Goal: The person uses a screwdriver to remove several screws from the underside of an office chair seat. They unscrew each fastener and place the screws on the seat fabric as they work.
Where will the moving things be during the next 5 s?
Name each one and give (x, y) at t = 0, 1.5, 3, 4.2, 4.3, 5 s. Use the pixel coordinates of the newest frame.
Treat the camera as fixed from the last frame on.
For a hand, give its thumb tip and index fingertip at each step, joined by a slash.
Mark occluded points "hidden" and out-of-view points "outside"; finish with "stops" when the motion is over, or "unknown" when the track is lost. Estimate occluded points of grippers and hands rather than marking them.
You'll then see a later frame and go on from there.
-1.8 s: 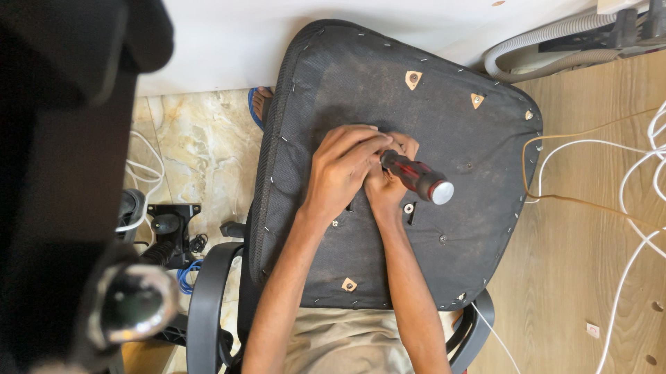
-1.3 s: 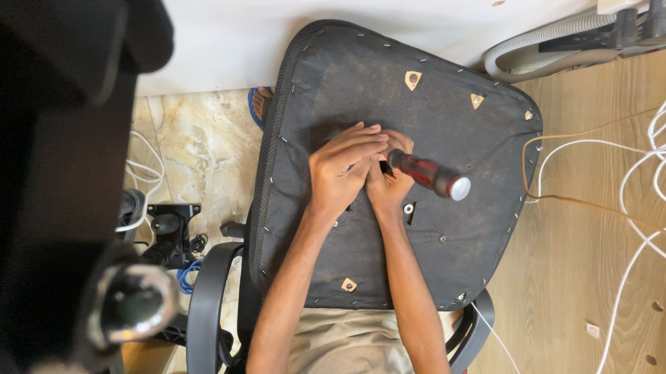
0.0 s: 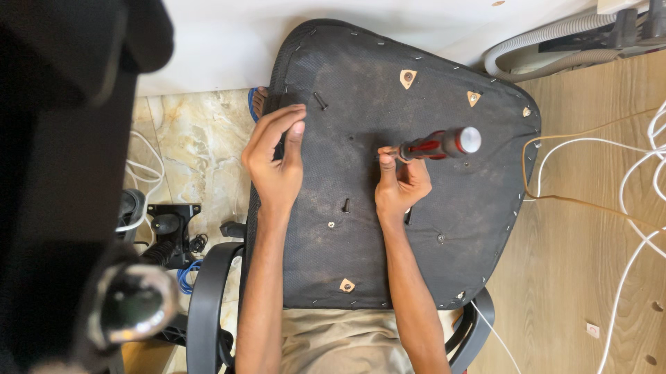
red and black screwdriver: (425, 149) (494, 171) (473, 259) (484, 245) (483, 240) (481, 252)
black office chair seat: (383, 177) (387, 141) stops
black screw: (440, 238) (440, 238) (440, 238) (431, 199) stops
left hand: (301, 120)/(302, 109) (386, 202)/(396, 185) (459, 259)/(480, 235) (466, 240)/(484, 222) (463, 243)/(488, 219) (473, 254)/(497, 236)
right hand: (384, 152)/(386, 152) (428, 178)/(436, 175) (431, 227)/(435, 218) (436, 227)/(437, 220) (437, 226)/(438, 219) (437, 228)/(443, 223)

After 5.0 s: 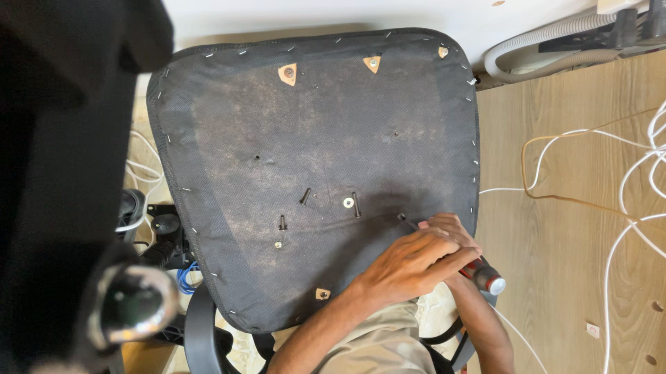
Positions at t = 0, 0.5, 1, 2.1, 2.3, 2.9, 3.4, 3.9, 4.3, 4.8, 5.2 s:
left hand: (454, 268)/(477, 249) (454, 292)/(494, 279) (464, 281)/(487, 273) (469, 282)/(498, 271) (462, 283)/(490, 270) (462, 284)/(482, 253) (457, 271)/(479, 238) (466, 273)/(479, 239) (466, 288)/(471, 244) (458, 276)/(464, 246) (461, 272)/(477, 243)
right hand: (420, 237)/(426, 230) (441, 255)/(425, 241) (453, 260)/(434, 235) (459, 246)/(436, 232) (440, 260)/(433, 233) (443, 249)/(436, 228) (434, 244)/(426, 224) (431, 242)/(422, 224) (434, 242)/(422, 224) (433, 241)/(419, 225) (429, 239)/(414, 225)

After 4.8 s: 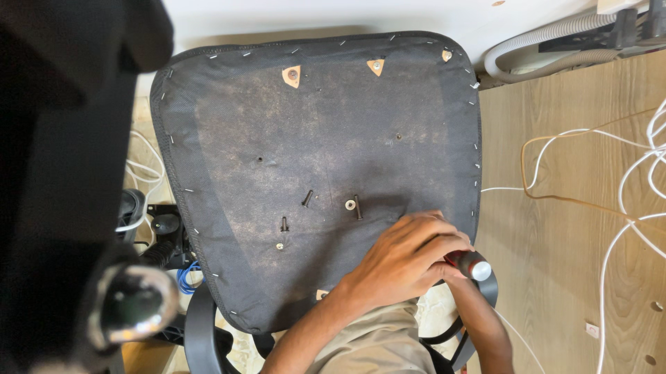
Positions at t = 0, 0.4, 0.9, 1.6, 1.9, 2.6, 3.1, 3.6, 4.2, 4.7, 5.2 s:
left hand: (459, 275)/(465, 245) (461, 271)/(477, 242) (466, 289)/(470, 248) (467, 287)/(465, 246) (446, 270)/(478, 241) (437, 258)/(460, 237) (431, 256)/(439, 232) (414, 240)/(438, 225) (418, 232)/(423, 228) (418, 236)/(426, 230) (427, 240)/(424, 232)
right hand: (433, 241)/(419, 225) (429, 239)/(414, 225) (429, 235)/(411, 225) (422, 234)/(404, 227) (422, 233)/(404, 224) (413, 235)/(414, 222) (405, 230)/(412, 219) (418, 226)/(419, 220) (410, 225)/(416, 220) (416, 223)/(413, 221) (419, 227)/(418, 228)

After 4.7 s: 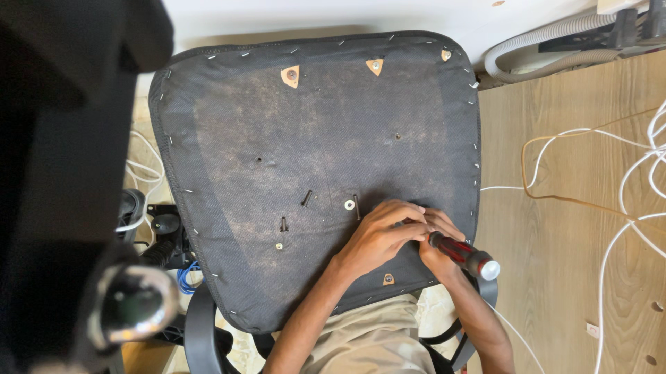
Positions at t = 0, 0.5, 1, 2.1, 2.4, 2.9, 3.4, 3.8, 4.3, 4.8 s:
red and black screwdriver: (451, 247) (456, 258) (456, 254) (438, 258) (446, 265) (446, 256) (448, 263) (449, 260) (454, 269) (460, 258)
left hand: (418, 237)/(426, 231) (427, 241)/(424, 233) (420, 238)/(430, 233) (422, 242)/(425, 232) (425, 253)/(437, 234) (420, 243)/(433, 233) (425, 247)/(434, 235) (422, 241)/(434, 235) stops
right hand: (416, 224)/(413, 222) (419, 227)/(418, 228) (420, 224)/(420, 221) (409, 237)/(417, 232) (411, 234)/(419, 232) (413, 226)/(418, 222) (416, 232)/(425, 224) (422, 227)/(437, 212) (420, 236)/(437, 220) (424, 228)/(440, 217)

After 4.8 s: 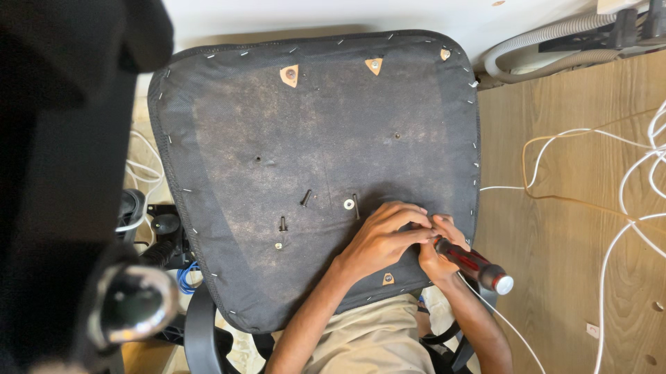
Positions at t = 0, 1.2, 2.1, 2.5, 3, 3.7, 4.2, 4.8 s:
red and black screwdriver: (460, 258) (447, 252) (444, 253) (449, 265) (446, 272) (445, 267) (445, 269) (452, 263)
right hand: (424, 228)/(440, 217) (416, 235)/(436, 219) (412, 235)/(437, 214) (414, 234)/(441, 215) (415, 236)/(439, 220) (414, 237)/(436, 221) (414, 233)/(431, 220) (419, 224)/(424, 216)

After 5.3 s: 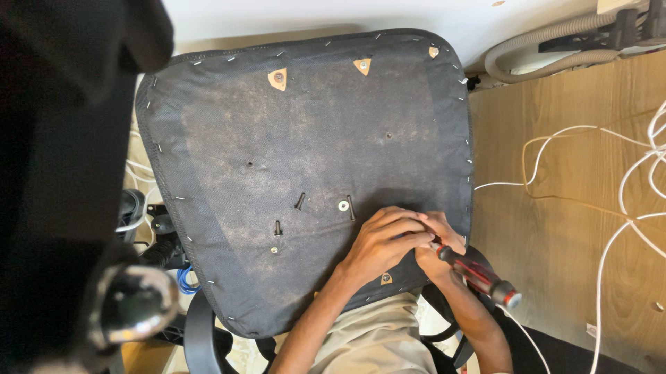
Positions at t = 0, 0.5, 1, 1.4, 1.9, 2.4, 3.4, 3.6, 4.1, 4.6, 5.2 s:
red and black screwdriver: (465, 268) (459, 269) (449, 263) (450, 260) (446, 262) (449, 265) (452, 268) (446, 282) (478, 275) (496, 248) (456, 254)
left hand: (419, 246)/(427, 237) (421, 248)/(430, 237) (421, 240)/(418, 233) (422, 244)/(427, 230) (416, 240)/(418, 236) (421, 247)/(426, 234) (425, 238)/(418, 238) (423, 254)/(423, 236) (392, 240)/(399, 217) (406, 232)/(402, 216) (400, 231)/(403, 211)
right hand: (416, 226)/(421, 214) (417, 225)/(430, 209) (409, 229)/(424, 209) (412, 225)/(427, 208) (412, 226)/(425, 210) (405, 235)/(424, 212) (410, 231)/(415, 226) (410, 234)/(414, 228) (420, 224)/(426, 226) (434, 213)/(439, 211) (434, 205)/(435, 199)

